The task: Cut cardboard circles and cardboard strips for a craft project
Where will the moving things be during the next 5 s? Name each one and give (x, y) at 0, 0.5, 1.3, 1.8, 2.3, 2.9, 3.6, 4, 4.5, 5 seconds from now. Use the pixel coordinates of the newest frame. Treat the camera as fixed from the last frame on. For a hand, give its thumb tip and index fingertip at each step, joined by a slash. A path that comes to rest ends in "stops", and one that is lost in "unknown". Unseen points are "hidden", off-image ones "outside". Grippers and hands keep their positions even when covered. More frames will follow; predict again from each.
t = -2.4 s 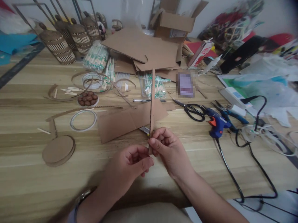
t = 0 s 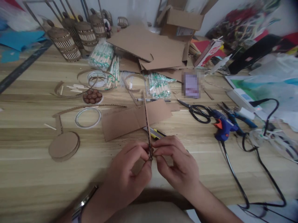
corrugated cardboard strip: (148, 123) (150, 118) (146, 124) (148, 121) (148, 122) (148, 122) (128, 107) (149, 122) stops
left hand: (145, 160)/(148, 168) (147, 154)/(151, 160) (146, 157)/(148, 165) (153, 152)/(157, 148) (152, 155)/(159, 151) (149, 151)/(149, 156) (146, 155)/(153, 159) (148, 153)/(151, 155) (149, 151)/(152, 153) (150, 151)/(153, 158)
right hand: (158, 152)/(154, 158) (156, 152)/(152, 158) (160, 151)/(156, 157) (156, 151)/(152, 157) (162, 148)/(156, 152) (157, 147)/(156, 151) (158, 147)/(153, 151) (160, 145)/(154, 148) (149, 156)/(147, 144) (156, 148)/(149, 150)

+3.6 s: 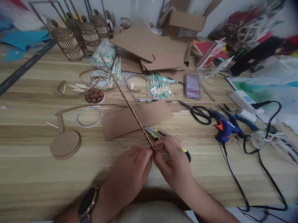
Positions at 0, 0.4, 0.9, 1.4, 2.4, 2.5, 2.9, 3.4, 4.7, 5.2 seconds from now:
corrugated cardboard strip: (129, 107) (150, 122) (148, 122) (149, 124) (152, 121) (152, 121) (155, 120) (155, 125) (154, 130) (156, 130)
left hand: (147, 154)/(153, 159) (149, 152)/(151, 154) (150, 151)/(152, 153) (151, 151)/(153, 158) (150, 152)/(157, 148) (150, 153)/(157, 148) (151, 150)/(157, 147) (152, 153)/(159, 154) (156, 153)/(160, 151) (154, 152)/(161, 152)
right hand: (158, 147)/(154, 151) (160, 145)/(155, 147) (149, 155)/(148, 144) (157, 148)/(150, 150) (155, 151)/(149, 154) (156, 151)/(151, 155) (155, 151)/(150, 153) (157, 151)/(152, 154) (159, 152)/(154, 157) (161, 151)/(155, 155)

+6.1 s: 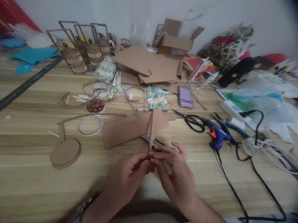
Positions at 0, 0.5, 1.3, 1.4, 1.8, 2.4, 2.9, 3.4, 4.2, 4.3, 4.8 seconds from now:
corrugated cardboard strip: (151, 140) (150, 139) (149, 143) (150, 144) (151, 144) (150, 145) (149, 147) (147, 146) (148, 150) (148, 151) (149, 153)
thin brown paper liner strip: hidden hidden (163, 162) (168, 162) (166, 168) (172, 163) (172, 161) (169, 161) (172, 163) (178, 161) (184, 162)
left hand: (150, 160)/(156, 165) (150, 158)/(155, 157) (150, 158)/(155, 159) (150, 160)/(157, 162) (152, 159)/(156, 158) (152, 160)/(157, 159) (149, 160)/(157, 161) (148, 156)/(153, 160) (151, 159)/(156, 161) (151, 160)/(156, 163) (151, 161)/(156, 156)

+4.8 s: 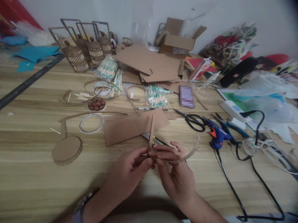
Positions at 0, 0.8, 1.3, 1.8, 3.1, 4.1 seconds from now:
thin brown paper liner strip: (184, 159) (185, 156) (181, 151) (183, 152) (180, 146) (174, 137)
left hand: (152, 159)/(156, 154) (153, 160)/(158, 156) (151, 158)/(158, 159) (148, 155)/(154, 153) stops
right hand: (159, 155)/(155, 159) (160, 156)/(156, 160) (158, 155)/(154, 155) (152, 157)/(149, 160) (152, 157)/(150, 159) (154, 156)/(151, 160)

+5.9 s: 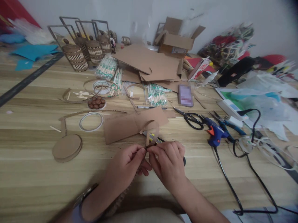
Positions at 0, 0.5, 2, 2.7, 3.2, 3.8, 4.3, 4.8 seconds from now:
corrugated cardboard strip: (133, 180) (122, 197) (138, 186) (134, 188) (133, 194) (136, 194) stops
thin brown paper liner strip: (154, 124) (155, 124) (162, 123) (159, 129) (165, 128) (166, 128) (170, 129) (170, 128)
left hand: (148, 147)/(148, 158) (146, 149)/(147, 161) (147, 151)/(152, 151) (149, 151)/(153, 151) (147, 152)/(154, 153) (149, 152)/(155, 152) (150, 150)/(155, 149) (149, 152)/(156, 155)

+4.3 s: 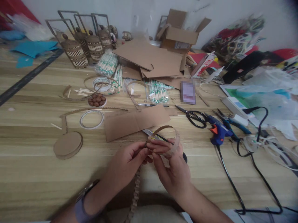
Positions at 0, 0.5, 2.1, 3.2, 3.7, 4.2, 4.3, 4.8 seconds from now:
corrugated cardboard strip: (136, 193) (137, 195) (139, 197) hidden (129, 192) (150, 118) (132, 128) (127, 127)
thin brown paper liner strip: (171, 127) (171, 126) (169, 125) (125, 91) (120, 91) stops
right hand: (155, 151)/(150, 151) (157, 149)/(154, 149) (157, 149)/(153, 150) (129, 87)/(130, 80) (145, 142)/(144, 142) (164, 139)/(167, 139) (150, 151)/(156, 153) (196, 112)/(196, 113)

